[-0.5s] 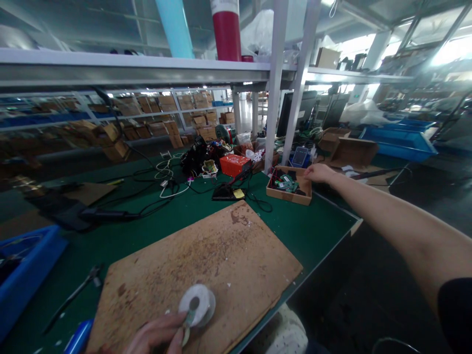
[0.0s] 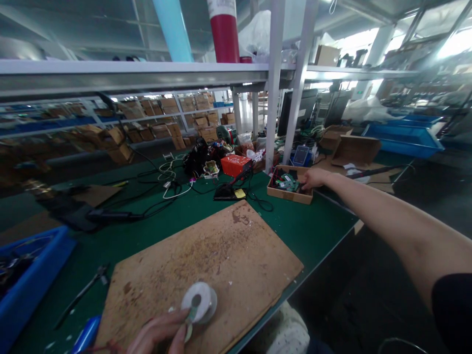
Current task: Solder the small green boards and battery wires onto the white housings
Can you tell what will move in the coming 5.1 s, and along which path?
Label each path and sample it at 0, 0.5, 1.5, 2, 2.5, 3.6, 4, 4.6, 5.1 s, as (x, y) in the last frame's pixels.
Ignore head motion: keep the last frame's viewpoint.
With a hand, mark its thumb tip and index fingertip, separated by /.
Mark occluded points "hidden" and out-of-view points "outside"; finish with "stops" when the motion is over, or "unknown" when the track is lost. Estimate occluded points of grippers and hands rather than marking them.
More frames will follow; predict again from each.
white housing with green boards and wired blue battery: hidden (174, 334) (156, 285) (151, 297) (151, 298) (162, 281) (169, 287) (167, 280) (184, 230)
small black part: hidden (269, 197) (208, 226) (168, 245) (169, 246) (172, 266) (175, 271) (159, 272) (172, 221)
right hand: (298, 182)/(301, 180) (270, 203)/(265, 195) unknown

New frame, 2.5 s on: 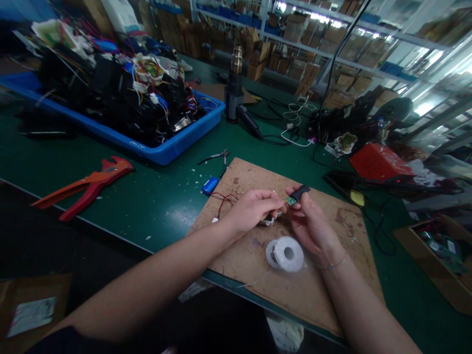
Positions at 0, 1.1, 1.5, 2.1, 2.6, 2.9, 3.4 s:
white housing with green boards and wired blue battery: (268, 216) (270, 208) (273, 219) (282, 216) (378, 210) (347, 224) (324, 246)
small black part: (301, 192) (282, 205) (285, 213) (289, 206) (405, 195) (343, 225) (318, 246)
left hand: (285, 201)/(284, 212) (284, 218)/(278, 198) (286, 207)/(282, 211) (305, 192)/(296, 206) (455, 176)/(461, 180) (352, 211)/(333, 219) (307, 259)/(321, 258)
right hand: (302, 194)/(293, 188) (279, 214)/(275, 207) (276, 219)/(272, 210) (281, 226)/(284, 211) (360, 214)/(372, 204) (340, 243)/(331, 229) (314, 267)/(326, 237)

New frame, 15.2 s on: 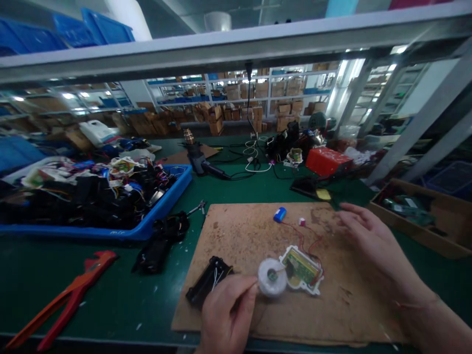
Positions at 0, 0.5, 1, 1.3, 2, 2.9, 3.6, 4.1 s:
black and red soldering iron: (336, 175) (339, 171) (374, 214) (315, 255) (289, 260) (278, 257) (303, 248) hidden
left hand: (250, 286)/(258, 282) (253, 283)/(257, 282) (253, 283)/(255, 293) (250, 280)/(254, 288) (258, 290)/(259, 301) (261, 299)/(262, 304) (259, 300)/(261, 308) (260, 300)/(260, 308)

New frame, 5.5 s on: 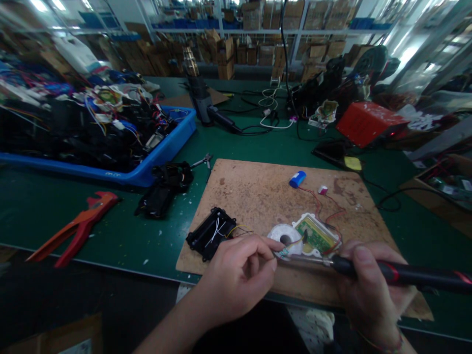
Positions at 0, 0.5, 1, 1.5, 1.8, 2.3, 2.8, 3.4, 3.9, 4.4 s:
black and red soldering iron: (358, 268) (358, 268) (374, 253) (342, 241) (343, 239) (343, 241) (343, 243) (342, 242) (378, 270) (360, 275)
left hand: (270, 263)/(267, 270) (269, 262)/(267, 270) (270, 262)/(268, 270) (269, 263)/(270, 269) (248, 265)/(258, 265) (250, 245)/(261, 241) (270, 256)/(275, 262) (273, 264)/(276, 269) (273, 264)/(271, 271) (272, 264)/(269, 273)
right hand: (353, 249)/(356, 264) (354, 251)/(355, 266) (384, 257)/(362, 245) (302, 237)/(322, 212) (303, 237)/(324, 211) (303, 238)/(324, 212) (303, 240)/(325, 214) (301, 239)/(324, 214) (395, 265)/(360, 258) (358, 259)/(348, 270)

